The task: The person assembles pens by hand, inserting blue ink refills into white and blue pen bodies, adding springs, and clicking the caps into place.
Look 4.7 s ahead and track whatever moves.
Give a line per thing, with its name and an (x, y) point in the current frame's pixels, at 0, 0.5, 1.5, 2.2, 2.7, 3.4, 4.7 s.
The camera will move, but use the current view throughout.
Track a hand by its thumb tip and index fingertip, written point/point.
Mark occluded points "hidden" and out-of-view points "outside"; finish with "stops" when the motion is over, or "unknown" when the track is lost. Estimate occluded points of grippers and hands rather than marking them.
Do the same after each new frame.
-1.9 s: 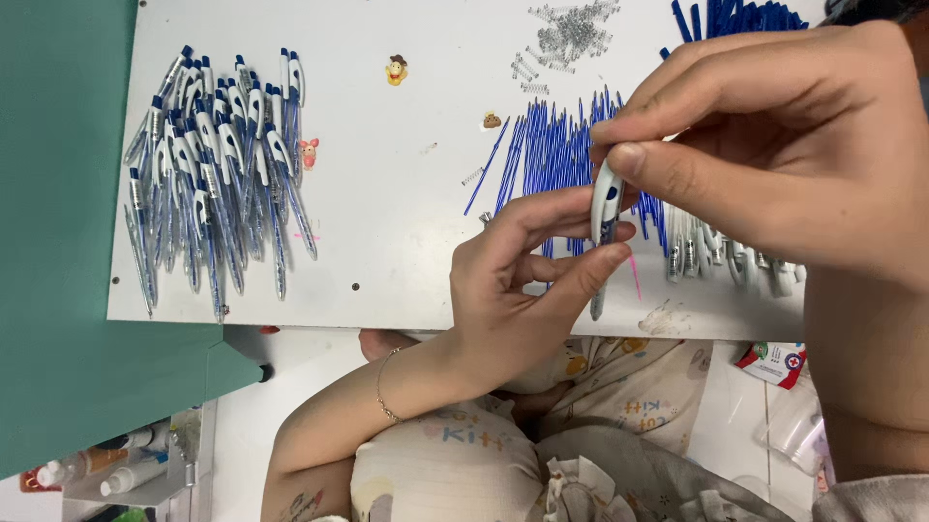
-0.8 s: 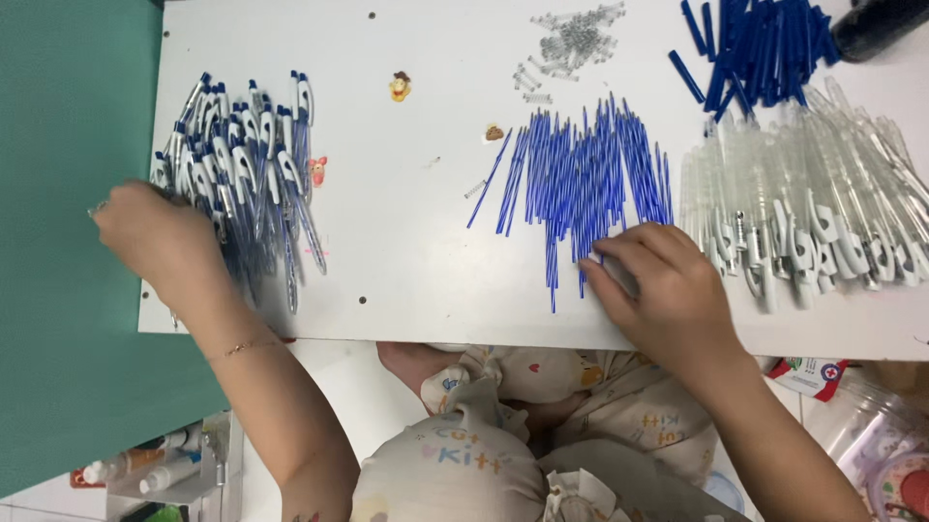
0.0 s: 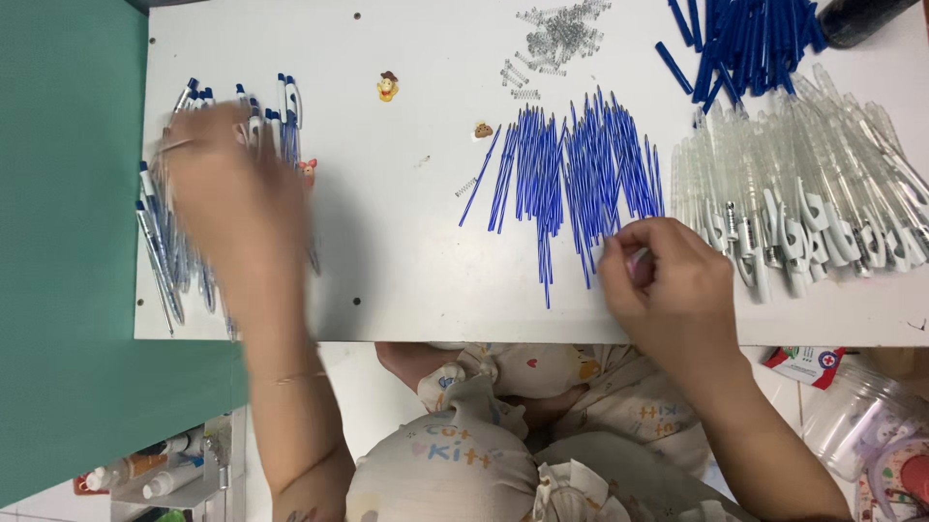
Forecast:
blue ink refill: (605, 210) (633, 239) (584, 239) (818, 286) (883, 295) (768, 299) hidden
small metal spring: (466, 186) (490, 187) (560, 190) (832, 269) (903, 277) (707, 287) hidden
clear pen barrel with white clip: (679, 210) (679, 210) (679, 210) (679, 210) (682, 210) (596, 216) (451, 164)
left hand: (255, 140)/(241, 111) (446, 193)/(453, 178) (547, 187)/(562, 185) (644, 273)/(664, 277) (693, 268)/(699, 289) (646, 253)/(640, 285) (467, 166)/(455, 151)
right hand: (613, 247)/(618, 253) (647, 285)/(648, 262) (602, 300)/(599, 278) (763, 311)/(772, 308) (815, 317)/(826, 317) (793, 303)/(789, 306) (601, 79)/(594, 73)

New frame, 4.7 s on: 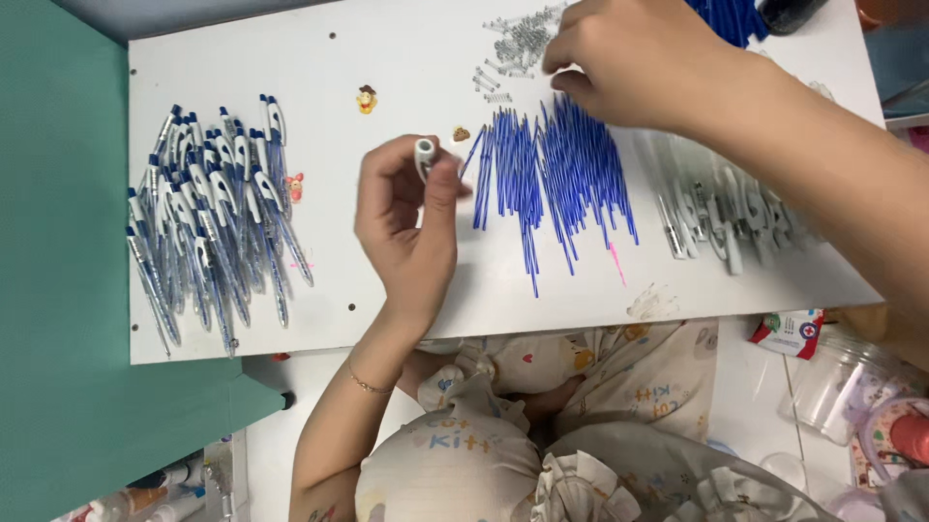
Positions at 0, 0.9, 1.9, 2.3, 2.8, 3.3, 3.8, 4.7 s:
clear pen barrel with white clip: (431, 167) (524, 210) (555, 229) (580, 230) (592, 214) (598, 216) (595, 221) (571, 216)
dark blue pen plunger: hidden (609, 106) (613, 151) (622, 167) (627, 147) (655, 143) (625, 163) (590, 166)
left hand: (446, 165)/(433, 152) (538, 211)/(546, 183) (566, 240)/(577, 201) (596, 241)/(609, 195) (609, 232)/(619, 189) (612, 237)/(622, 189) (608, 247)/(622, 207) (588, 244)/(595, 197)
right hand: (566, 80)/(560, 74) (616, 123)/(602, 86) (599, 164)/(602, 111) (597, 175)/(605, 123) (608, 167)/(608, 96) (620, 164)/(646, 97) (604, 168)/(595, 137) (579, 165)/(561, 140)

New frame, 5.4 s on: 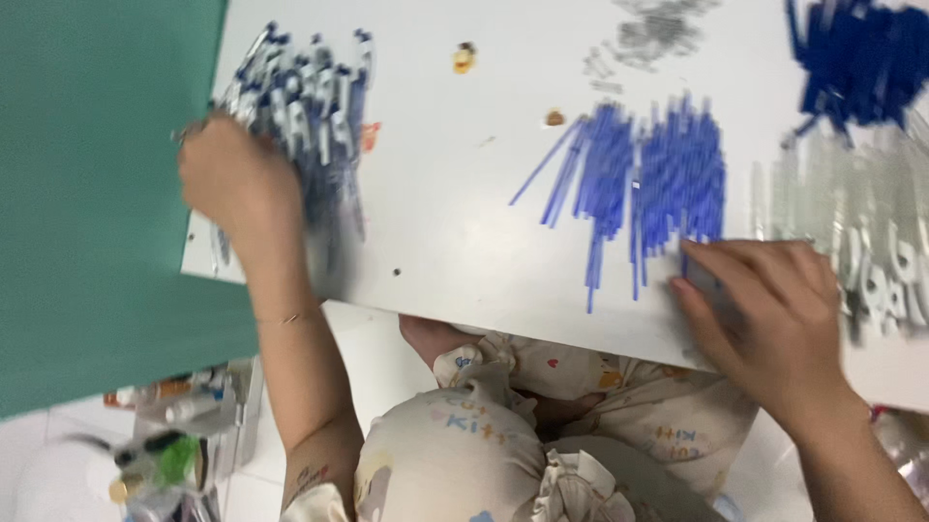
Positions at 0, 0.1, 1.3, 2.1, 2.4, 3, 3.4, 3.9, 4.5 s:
blue ink refill: (544, 162) (544, 162) (573, 142) (635, 38) (605, 16) (630, 14) (680, 85) (697, 103) (680, 104)
clear pen barrel with white clip: hidden hidden (806, 225) (924, 7) (799, 14) (702, 93) (907, 39) (881, 39) (833, 11)
small metal spring: hidden hidden hidden hidden (603, 90) (630, 93) (755, 74) (749, 85) hidden
left hand: (252, 145)/(244, 145) (257, 144)/(244, 146) (527, 168)/(521, 171) (590, 70)/(585, 82) (582, 87)/(583, 81) (618, 84)/(612, 85) (660, 139)/(660, 127) (670, 152)/(673, 139) (656, 133)/(631, 78)
right hand: (676, 276)/(686, 248) (669, 268)/(681, 245) (791, 243)/(809, 236) outside/(928, 17) (751, 65)/(767, 30) (687, 120)/(678, 91) (787, 51)/(786, 48) (781, 65)/(776, 64) (760, 85)/(730, 97)

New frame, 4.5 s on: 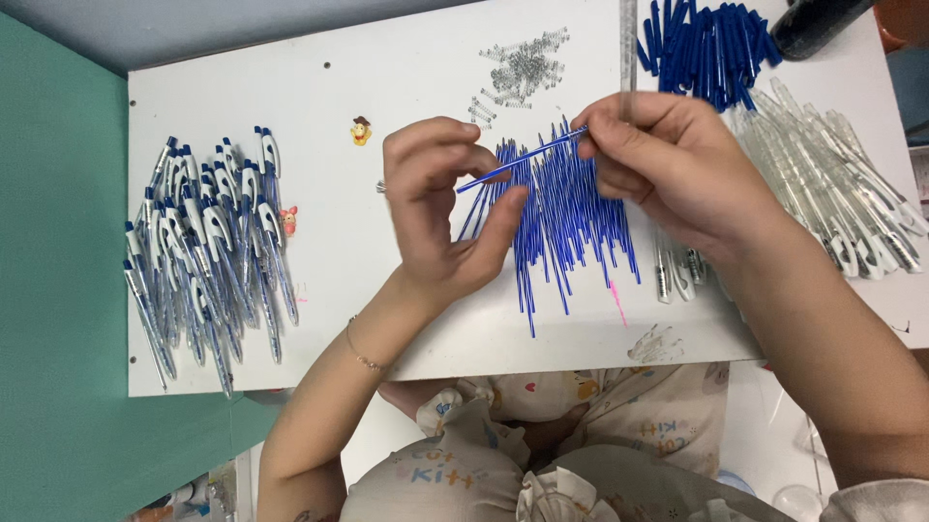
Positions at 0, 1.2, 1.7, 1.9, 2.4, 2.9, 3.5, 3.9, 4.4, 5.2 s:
blue ink refill: (523, 158) (484, 157) (380, 165) (384, 179) (353, 188) hidden hidden hidden hidden hidden
clear pen barrel with white clip: (627, 55) (686, 97) (617, 203) (609, 208) (482, 208) (544, 252) (544, 238) (534, 232) (553, 240) (592, 249)
dark blue pen plunger: hidden hidden hidden hidden hidden (695, 94) (639, 70) (647, 155) (638, 172) (641, 208)
left hand: (512, 185)/(465, 153) (506, 211)/(509, 204) (438, 183)/(437, 174) (452, 195)/(450, 182) (427, 205)/(410, 173) (533, 237)/(531, 209) (548, 247)/(554, 199) (541, 239)/(544, 203) (555, 247)/(565, 211) (590, 251)/(602, 224)
right hand: (593, 122)/(576, 135) (656, 111)/(670, 74) (573, 210)/(605, 192) (574, 219)/(603, 199) (550, 244)/(503, 195) (696, 101)/(694, 94) (654, 85)/(640, 67) (632, 165)/(636, 151) (644, 158)/(617, 172) (637, 228)/(599, 153)

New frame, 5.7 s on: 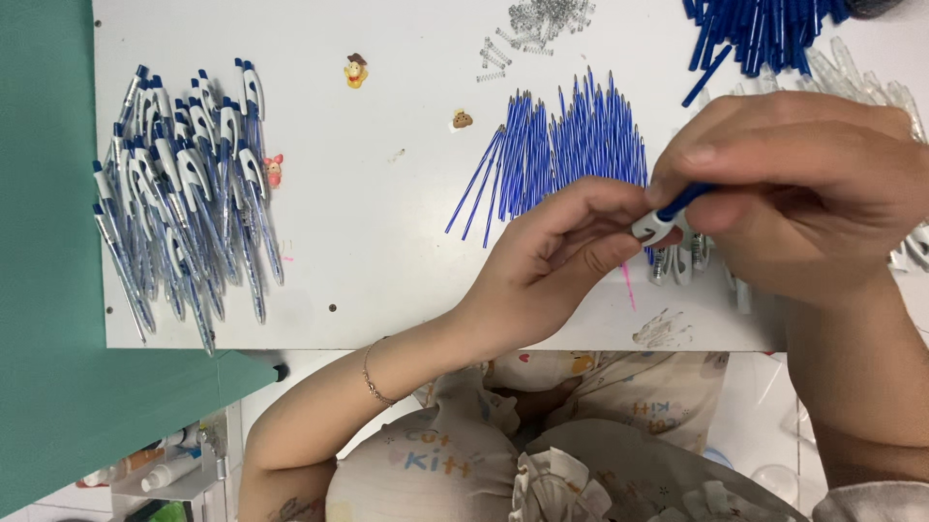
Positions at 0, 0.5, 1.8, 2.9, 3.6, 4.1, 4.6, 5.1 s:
clear pen barrel with white clip: (643, 232) (655, 226) (689, 227) (620, 237) (617, 262) stops
dark blue pen plunger: (687, 197) (723, 186) (737, 207) (717, 179) (723, 212) stops
left hand: (632, 244)/(657, 207) (642, 234)/(671, 194) (675, 232)/(709, 201) (591, 255)/(601, 222) (580, 298)/(548, 255) (575, 296)/(577, 251) (579, 300)/(530, 250) (579, 298)/(535, 248)
right hand: (693, 208)/(689, 153) (743, 200)/(740, 135) (748, 227)/(758, 182) (735, 177)/(730, 150) (734, 215)/(723, 185) (725, 218)/(709, 185) (742, 215)/(706, 188) (742, 215)/(712, 187)

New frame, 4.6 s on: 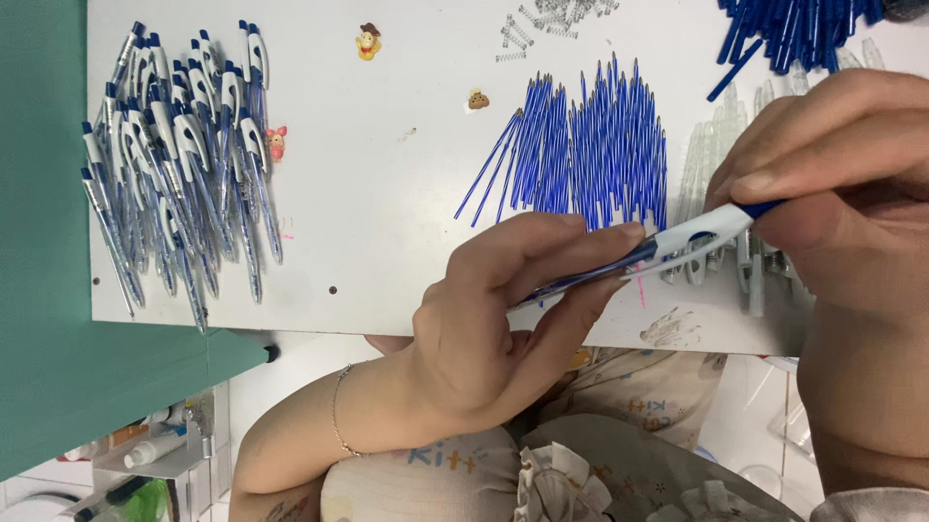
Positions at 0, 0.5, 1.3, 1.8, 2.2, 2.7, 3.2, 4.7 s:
clear pen barrel with white clip: (649, 251) (651, 251) (650, 251) (626, 231) hidden hidden hidden hidden
dark blue pen plunger: (759, 209) (756, 210) (759, 209) (742, 177) hidden hidden hidden hidden
blue ink refill: (486, 165) (486, 165) (486, 165) (486, 165) (486, 165) (486, 165) (486, 165) (491, 139)
left hand: (605, 291)/(564, 235) (606, 289)/(569, 233) (605, 294)/(569, 234) (586, 261)/(558, 205) (183, 118)/(180, 76) (108, 175)/(116, 175) (368, 145)/(363, 136) (480, 173)/(464, 167)
right hand: (779, 211)/(740, 182) (778, 212)/(747, 181) (762, 211)/(765, 181) (742, 217)/(760, 130) (711, 162)/(708, 102) (605, 200)/(591, 154) (857, 72)/(864, 67) (685, 158)/(736, 191)

